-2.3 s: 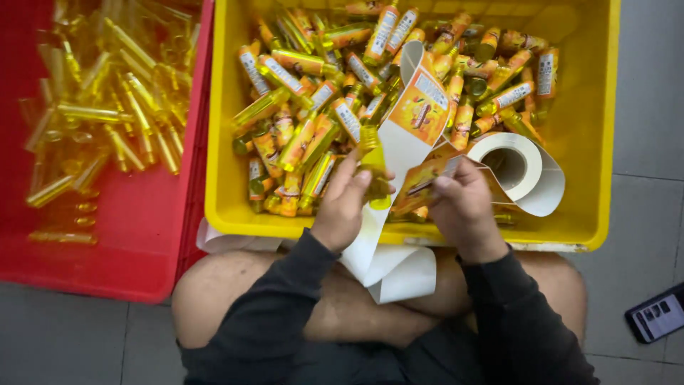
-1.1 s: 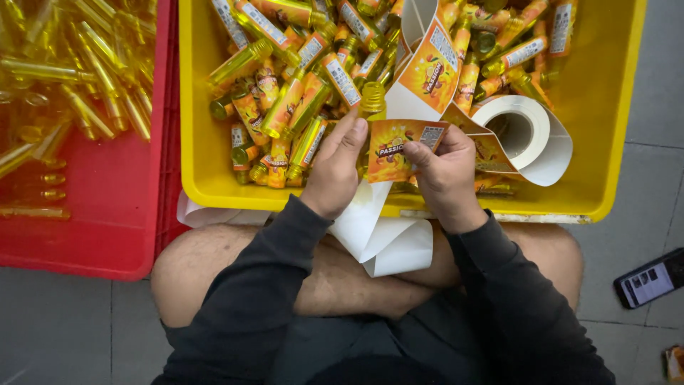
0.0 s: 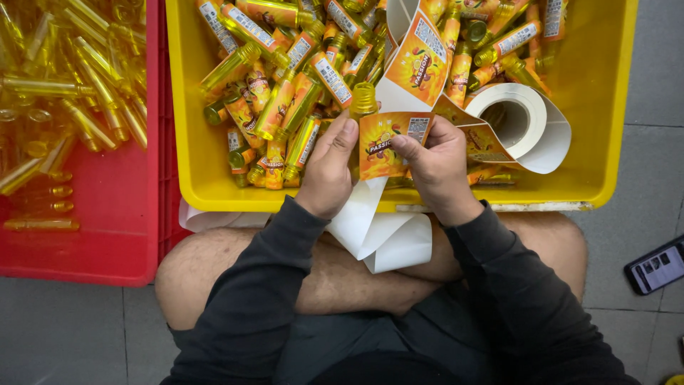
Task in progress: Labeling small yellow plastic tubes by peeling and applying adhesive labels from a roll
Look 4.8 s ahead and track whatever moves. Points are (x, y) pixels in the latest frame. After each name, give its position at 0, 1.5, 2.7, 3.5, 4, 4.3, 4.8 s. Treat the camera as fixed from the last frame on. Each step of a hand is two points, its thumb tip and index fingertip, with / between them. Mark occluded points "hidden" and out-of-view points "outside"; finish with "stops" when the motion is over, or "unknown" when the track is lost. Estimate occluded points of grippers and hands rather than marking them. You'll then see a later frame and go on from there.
yellow plastic tube: (364, 126) (355, 133) (356, 131) (367, 132) (377, 129) (382, 124) (380, 124)
orange adhesive label: (393, 143) (383, 147) (385, 115) (386, 115) (394, 116) stops
left hand: (345, 123)/(374, 104) (356, 119)/(373, 131) (389, 139)/(377, 117) (376, 135)/(362, 106) (374, 133)/(359, 109) (373, 129)/(361, 107) (379, 135)/(361, 114)
right hand: (392, 138)/(401, 129) (382, 147)/(396, 143) (379, 154)/(391, 125) (409, 135)/(415, 98) (405, 134)/(415, 106) (424, 125)/(423, 93) (423, 129)/(419, 94)

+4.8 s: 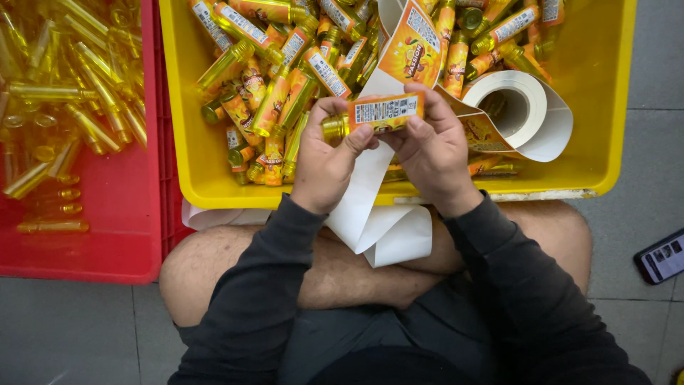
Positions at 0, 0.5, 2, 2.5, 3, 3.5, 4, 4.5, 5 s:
yellow plastic tube: (371, 119) (369, 120) (372, 130) (371, 127) (332, 93) (300, 49) stops
orange adhesive label: (386, 112) (380, 117) (381, 129) (380, 127) (337, 94) (304, 46) stops
orange adhesive label: (413, 47) (413, 47) (413, 47) (413, 47) (413, 47) (404, 52) (397, 55) (366, 73) (348, 83)
label roll's white backing strip: (360, 192) (360, 192) (360, 192) (360, 192) (360, 192) (364, 164) (366, 162) (354, 189) (354, 197)
left hand: (369, 130)/(351, 110) (369, 127)/(350, 109) (374, 130)/(348, 122) (360, 123)/(346, 124) (294, 102)/(296, 105) (371, 135)/(339, 78) (375, 126)/(346, 89) (354, 141)/(376, 133) (355, 141)/(383, 138)
right hand: (413, 121)/(408, 85) (402, 124)/(406, 87) (391, 130)/(399, 105) (401, 127)/(401, 98) (437, 102)/(415, 96) (394, 116)/(425, 78) (402, 120)/(416, 94) (360, 140)/(367, 116) (366, 147)/(367, 125)

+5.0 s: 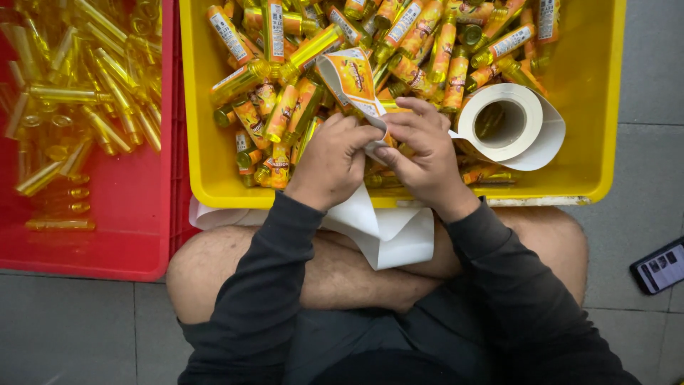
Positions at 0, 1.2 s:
orange adhesive label: (358, 86) (348, 121)
label roll's white backing strip: (358, 198) (269, 167)
left hand: (362, 142)/(390, 140) (373, 196)/(333, 123)
right hand: (372, 149)/(374, 127) (342, 176)/(357, 121)

